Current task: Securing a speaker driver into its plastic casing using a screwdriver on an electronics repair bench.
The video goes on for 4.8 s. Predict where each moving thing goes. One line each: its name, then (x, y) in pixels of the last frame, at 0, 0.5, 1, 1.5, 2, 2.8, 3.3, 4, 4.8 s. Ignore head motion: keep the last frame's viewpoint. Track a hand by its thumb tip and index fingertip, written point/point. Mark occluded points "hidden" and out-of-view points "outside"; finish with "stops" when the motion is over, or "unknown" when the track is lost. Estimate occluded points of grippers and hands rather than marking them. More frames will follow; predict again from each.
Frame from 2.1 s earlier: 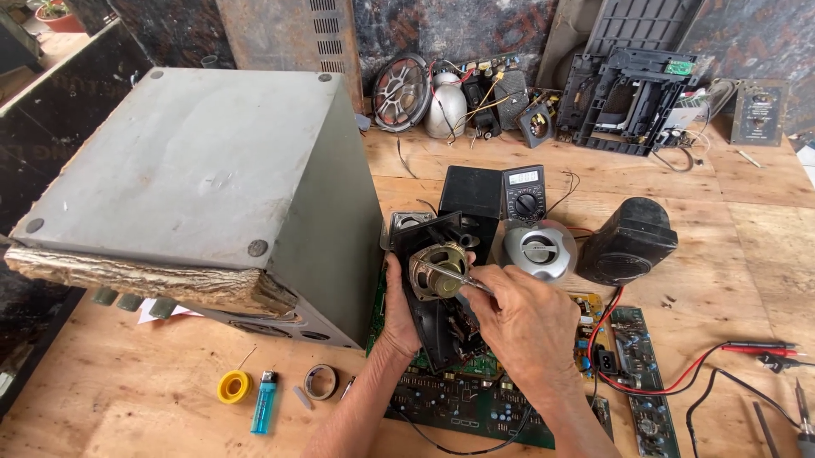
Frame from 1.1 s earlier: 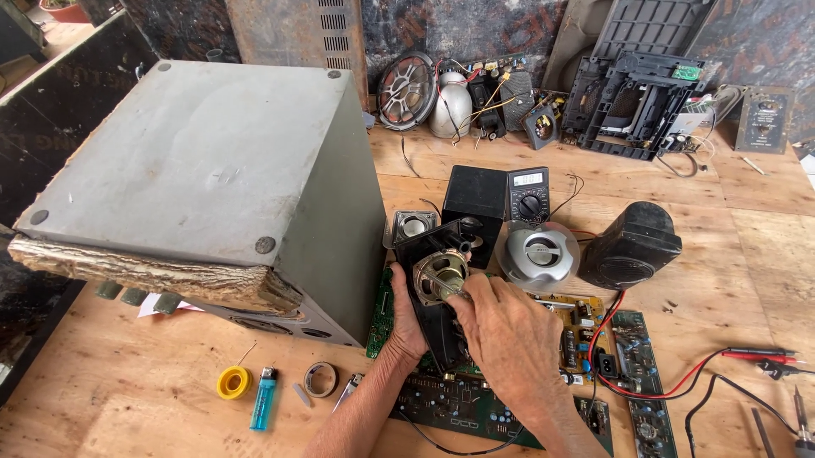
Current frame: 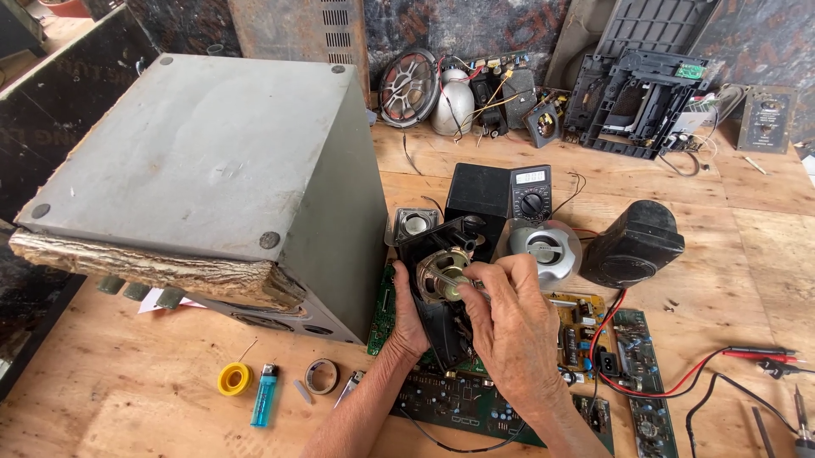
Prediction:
black plastic speaker casing with metal driver: (444, 293) (444, 294) (443, 294) (444, 295) (442, 307) (445, 316) (446, 322) stops
left hand: (395, 263)/(451, 261) (400, 266)/(454, 265) (397, 266)/(450, 263) (397, 267)/(453, 266) (393, 278)/(450, 271) (394, 283)/(446, 271) (398, 279)/(452, 280) (397, 279)/(451, 279) (397, 287)/(451, 279)
right hand: (463, 286)/(469, 275) (448, 289)/(465, 289) (460, 296)/(473, 274) (470, 294)/(471, 276) (464, 292)/(458, 269) (454, 280)/(451, 266) (447, 286)/(446, 256) (452, 283)/(451, 259) (448, 292)/(450, 278)

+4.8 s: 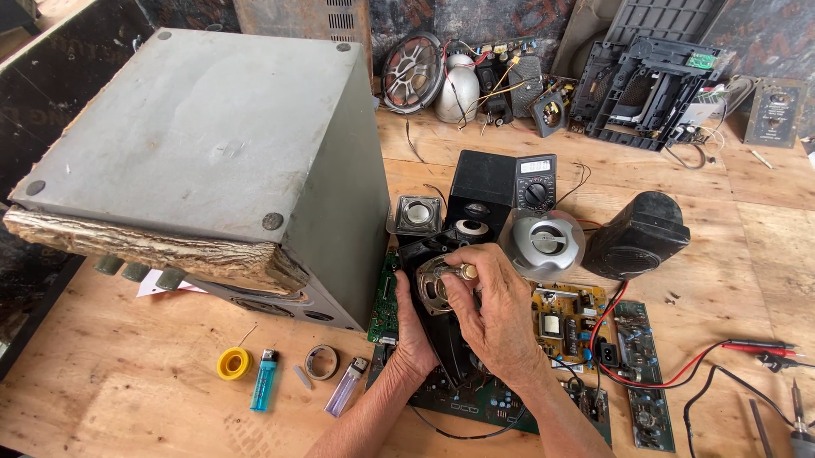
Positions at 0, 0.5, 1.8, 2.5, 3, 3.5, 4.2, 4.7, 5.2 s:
black plastic speaker casing with metal driver: (444, 309) (441, 309) (442, 309) (449, 305) (445, 306) (432, 308) (426, 312) (424, 302) (430, 294)
clear-handled screwdriver: (458, 271) (451, 264) (452, 259) (466, 269) (460, 267) (451, 277) (464, 290) (450, 296) (445, 311)
left hand: (396, 273)/(451, 267) (395, 261)/(449, 265) (393, 262)/(449, 265) (393, 264)/(451, 262) (399, 257)/(455, 263) (397, 274)/(443, 269) stops
right hand: (449, 277)/(451, 263) (432, 280)/(436, 256) (439, 266)/(440, 243) (460, 264)/(462, 258) (446, 270)/(451, 261) (444, 277)/(450, 272) (443, 284)/(448, 275) (431, 292)/(440, 279) (436, 298)/(434, 285)

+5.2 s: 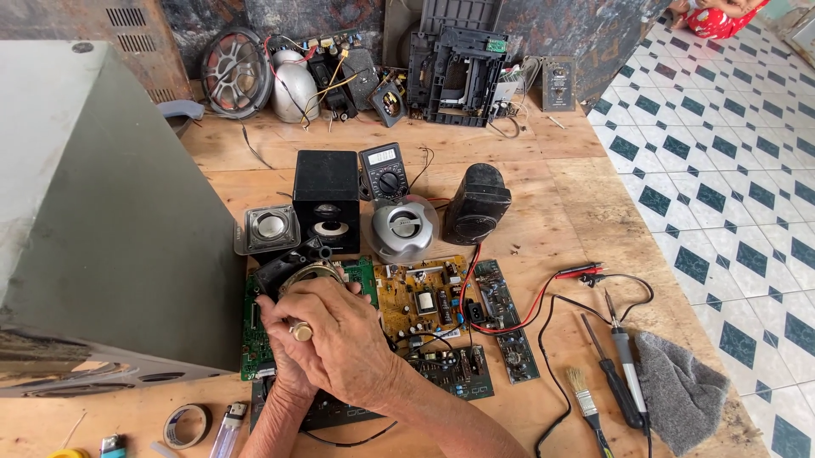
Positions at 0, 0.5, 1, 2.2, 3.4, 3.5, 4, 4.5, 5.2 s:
black plastic speaker casing with metal driver: (301, 309) (300, 307) (296, 315) (323, 319) (321, 319) (321, 320) (321, 321) (321, 321) (308, 323)
clear-handled screwdriver: (299, 328) (295, 322) (299, 316) (329, 276) (321, 271) (323, 270) (308, 278) stops
left hand: (257, 301)/(303, 281) (261, 300)/(308, 282) (264, 300)/(312, 282) (251, 288)/(322, 274) (252, 290)/(321, 275) (250, 290)/(318, 275) (254, 293)/(316, 280) (253, 289)/(319, 277) (255, 297)/(303, 274)
right hand: (285, 318)/(282, 304) (284, 320)/(279, 305) (278, 317)/(283, 300) (311, 273)/(307, 263) (305, 270)/(302, 264) (306, 269)/(303, 262) (296, 286)/(291, 265) (299, 280)/(297, 259) (296, 285)/(303, 260)

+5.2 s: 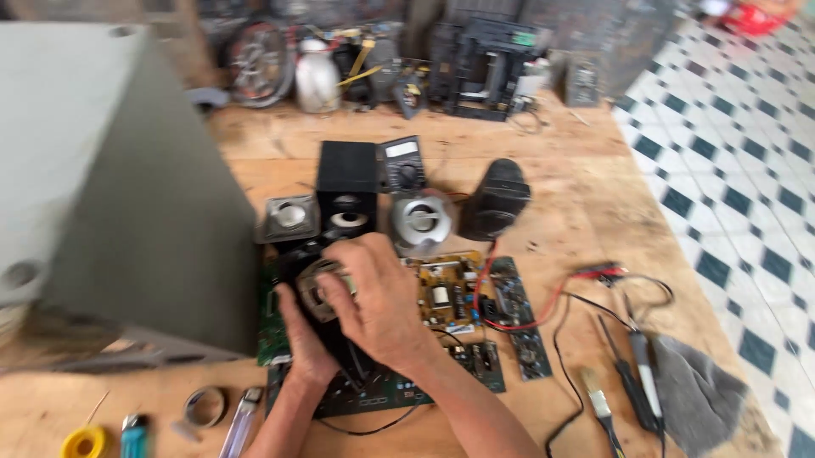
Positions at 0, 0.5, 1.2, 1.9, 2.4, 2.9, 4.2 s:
black plastic speaker casing with metal driver: (331, 314) (327, 315) (327, 312) (347, 311) (344, 310) (344, 310) (343, 336)
clear-handled screwdriver: (335, 268) (335, 269) (330, 280) (363, 268) (358, 264) (361, 258) (364, 274)
left hand: (281, 286)/(327, 265) (281, 288)/(328, 269) (284, 291)/(329, 270) (285, 274)/(348, 268) (285, 277)/(348, 270) (282, 274)/(347, 264) (270, 316)/(353, 286)
right hand: (325, 276)/(332, 252) (346, 270)/(332, 257) (330, 279)/(327, 265) (348, 269)/(353, 246) (347, 263)/(348, 242) (338, 259)/(356, 235) (366, 267)/(374, 236)

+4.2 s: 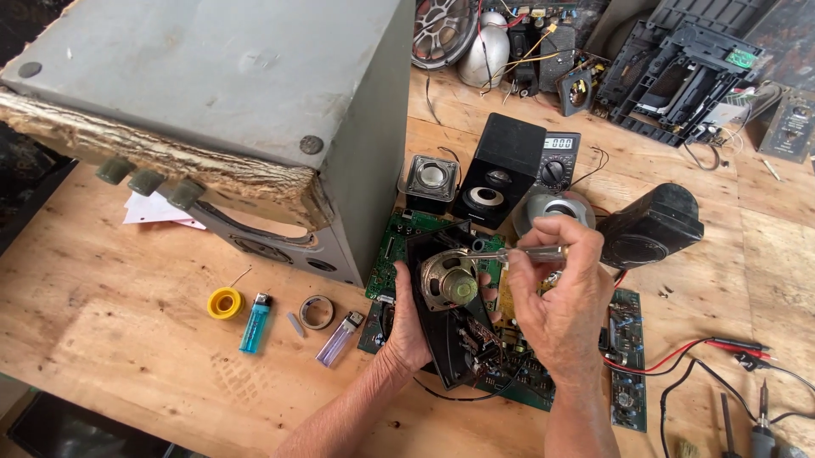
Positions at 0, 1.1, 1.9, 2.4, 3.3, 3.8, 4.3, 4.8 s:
clear-handled screwdriver: (516, 254) (513, 246) (509, 255) (512, 257) (530, 270) (523, 252) (523, 251) (523, 262)
left hand: (394, 262)/(475, 262) (387, 260)/(475, 257) (389, 265)/(476, 262) (387, 262)/(477, 266) (382, 265)/(474, 267) (388, 264)/(476, 274) (388, 263)/(475, 275) (390, 264)/(480, 283)
right hand: (518, 248)/(542, 221) (501, 245)/(517, 225) (510, 248)/(519, 253) (513, 244)/(532, 243) (540, 265)/(564, 255) (525, 247)/(542, 232) (529, 244)/(544, 231) (533, 257)/(553, 246)

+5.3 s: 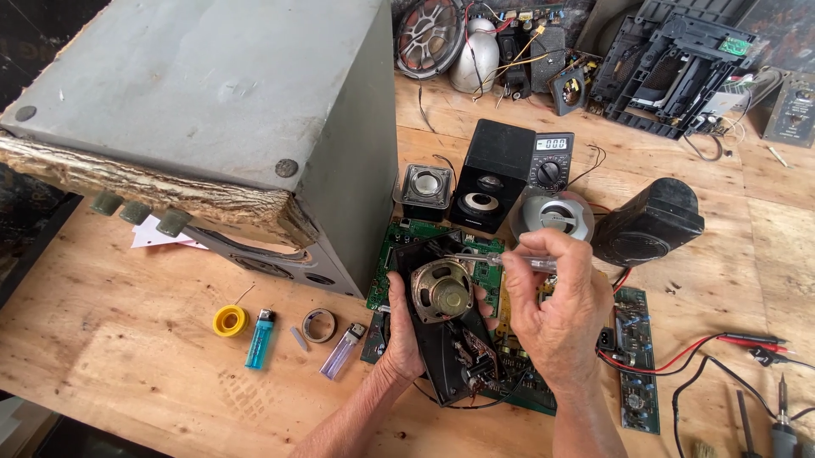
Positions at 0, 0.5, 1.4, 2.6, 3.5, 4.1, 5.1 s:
black plastic speaker casing with metal driver: (448, 316) (447, 315) (443, 310) (441, 313) (438, 314) (437, 312) (430, 310)
clear-handled screwdriver: (504, 260) (494, 260) (464, 283) (464, 291) (458, 291) (452, 285) (435, 308)
left hand: (389, 273)/(476, 279) (387, 274)/(475, 284) (386, 271)/(450, 267) (388, 271)/(458, 268) (387, 271)/(448, 267) (386, 269)/(445, 266) (375, 247)/(434, 273)
right hand: (509, 252)/(530, 244) (495, 254)/(519, 251) (455, 278)/(469, 269) (457, 283)/(468, 277) (458, 292)/(463, 282) (449, 289)/(451, 279) (436, 312)/(435, 302)

